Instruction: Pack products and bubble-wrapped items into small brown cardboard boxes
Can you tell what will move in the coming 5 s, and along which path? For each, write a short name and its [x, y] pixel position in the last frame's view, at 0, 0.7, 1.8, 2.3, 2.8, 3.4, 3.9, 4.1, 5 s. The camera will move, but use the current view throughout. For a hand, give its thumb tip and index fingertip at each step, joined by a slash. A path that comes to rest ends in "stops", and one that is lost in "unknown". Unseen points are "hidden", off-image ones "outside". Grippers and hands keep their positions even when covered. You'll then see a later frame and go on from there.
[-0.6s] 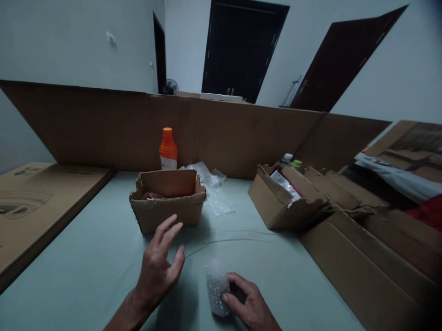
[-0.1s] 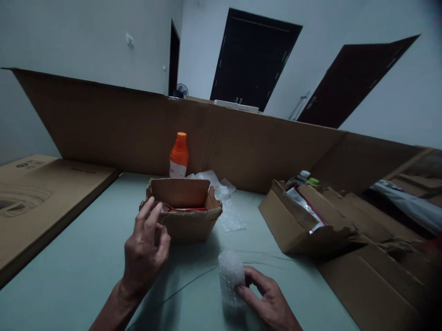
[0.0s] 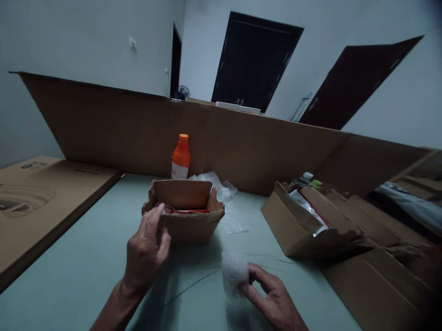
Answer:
small bubble-wrap roll: [235, 274] [179, 204] [180, 246] [180, 246] [180, 246] [180, 246] [180, 246] hidden hidden
small cardboard box with red packets: [185, 215] [182, 217] [182, 214] [230, 224] [183, 273] [187, 263] [109, 226] [43, 199] [81, 162]
left hand: [162, 226]/[166, 206] [159, 240]/[168, 230] [150, 229]/[130, 214] [195, 238]/[188, 221] [135, 318]/[126, 295] [148, 304]/[133, 243] [75, 264]/[35, 237] [31, 229]/outside [91, 204]/[69, 192]
right hand: [241, 280]/[237, 279] [190, 203]/[189, 205] [219, 229]/[220, 211] [253, 245]/[250, 238] [220, 277]/[214, 254] [212, 284]/[209, 254] [149, 227]/[147, 205] [111, 216]/[114, 190] [110, 235]/[102, 232]

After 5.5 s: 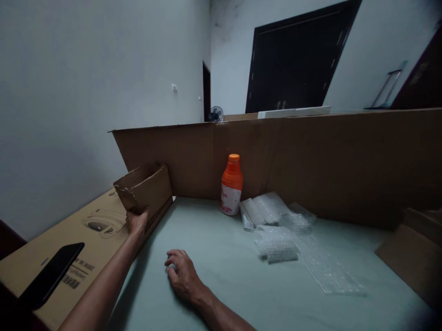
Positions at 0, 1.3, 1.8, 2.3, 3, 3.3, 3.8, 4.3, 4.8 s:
small cardboard box with white and blue packets: [416, 256] [416, 256] [436, 302] outside outside [236, 313] [244, 318] [257, 320] [253, 317]
clear bubble-wrap sheet: [331, 267] [331, 267] [331, 267] [331, 267] [331, 267] [331, 267] [333, 288] outside outside
right hand: [171, 270]/[163, 267] outside/[417, 319] outside unknown

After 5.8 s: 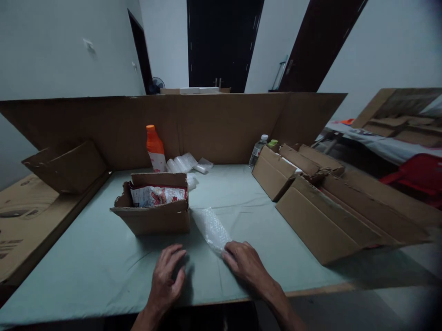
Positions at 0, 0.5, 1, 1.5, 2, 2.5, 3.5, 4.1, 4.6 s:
clear bubble-wrap sheet: [212, 231] [201, 243] [201, 245] [202, 245] [201, 245] [201, 247] [202, 247] [201, 244] [200, 237]
left hand: [178, 266]/[186, 252] [194, 267]/[201, 254] [194, 278]/[188, 249] [200, 287]/[196, 253] [188, 279]/[195, 259] [186, 280]/[194, 265] [183, 278]/[193, 264] [186, 272]/[192, 262] [184, 264]/[192, 253]
right hand: [224, 255]/[223, 257] [218, 290]/[208, 266] [219, 273]/[207, 268] [213, 274]/[202, 270] [211, 278]/[202, 273] [214, 280]/[204, 275] [208, 278]/[204, 279] [207, 273]/[205, 278] [212, 261]/[209, 268]

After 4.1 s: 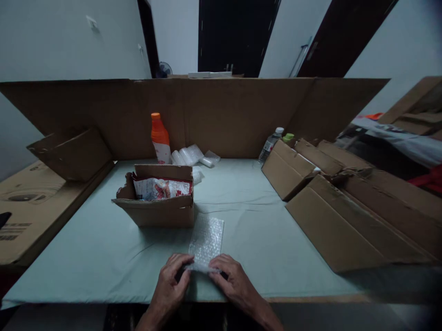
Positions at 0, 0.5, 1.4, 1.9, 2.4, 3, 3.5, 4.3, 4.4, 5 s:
left hand: [188, 268]/[195, 259] [186, 260]/[195, 249] [193, 255]/[197, 241] [193, 254]/[194, 240] [196, 263]/[198, 244] [197, 251]/[201, 239] [196, 264]/[202, 251] [197, 264]/[202, 253] [197, 263]/[202, 252] [197, 261]/[201, 249]
right hand: [210, 271]/[208, 275] [216, 260]/[212, 266] [219, 255]/[213, 257] [221, 250]/[218, 246] [218, 266]/[211, 261] [220, 264]/[212, 257] [216, 263]/[211, 260] [217, 264]/[212, 260] [219, 262]/[212, 254] [219, 259]/[213, 254]

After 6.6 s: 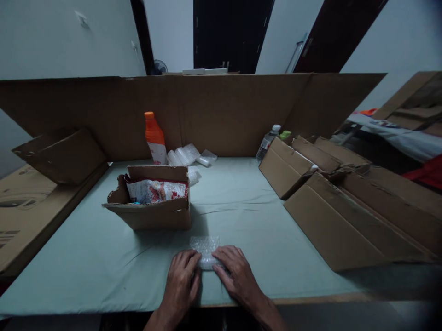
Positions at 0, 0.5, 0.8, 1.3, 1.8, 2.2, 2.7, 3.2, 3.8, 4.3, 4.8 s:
clear bubble-wrap sheet: [205, 254] [206, 254] [205, 254] [205, 253] [204, 253] [204, 253] [204, 254] [206, 256] [205, 259] [196, 257] [198, 220]
left hand: [194, 269]/[203, 256] [195, 268]/[204, 256] [194, 267]/[203, 255] [194, 269]/[202, 256] [195, 268]/[201, 256] [195, 268]/[202, 256] [194, 268]/[201, 257] [194, 262]/[198, 250] [194, 262]/[198, 250] [184, 262]/[178, 240] [149, 235]/[136, 213]
right hand: [216, 263]/[210, 257] [216, 264]/[211, 259] [215, 263]/[211, 258] [216, 263]/[212, 260] [215, 263]/[212, 261] [215, 263]/[213, 260] [215, 265]/[213, 263] [216, 267]/[209, 255] [216, 266]/[208, 256] [205, 260]/[202, 259] [194, 218]/[193, 220]

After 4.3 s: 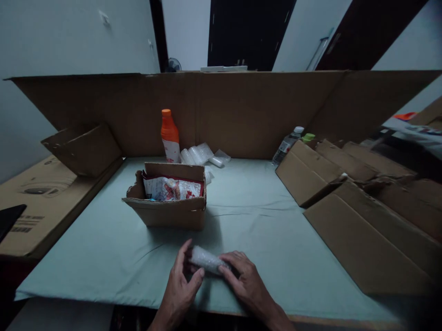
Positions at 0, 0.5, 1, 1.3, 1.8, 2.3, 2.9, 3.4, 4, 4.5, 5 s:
small cardboard box with white and blue packets: [170, 199] [170, 199] [173, 196] [175, 196] [177, 198] [176, 205] [19, 197] [46, 181] [49, 177] stops
clear bubble-wrap sheet: [207, 260] [213, 223] [167, 186] [168, 193] [178, 206] [178, 206] hidden hidden hidden hidden hidden
left hand: [197, 265]/[191, 242] [165, 234]/[155, 211] [140, 211]/[132, 190] [138, 212]/[133, 191] [139, 209]/[129, 197] [145, 226]/[137, 214] [6, 226]/outside [38, 206]/[4, 200] [8, 215]/outside [15, 209]/outside [14, 218]/outside
right hand: [220, 266]/[216, 263] [213, 222]/[212, 223] [170, 180]/[172, 180] [172, 200]/[174, 203] [214, 202]/[212, 191] [201, 214]/[202, 211] [74, 187]/[70, 174] [90, 186]/[91, 168] [109, 200]/[105, 196] stops

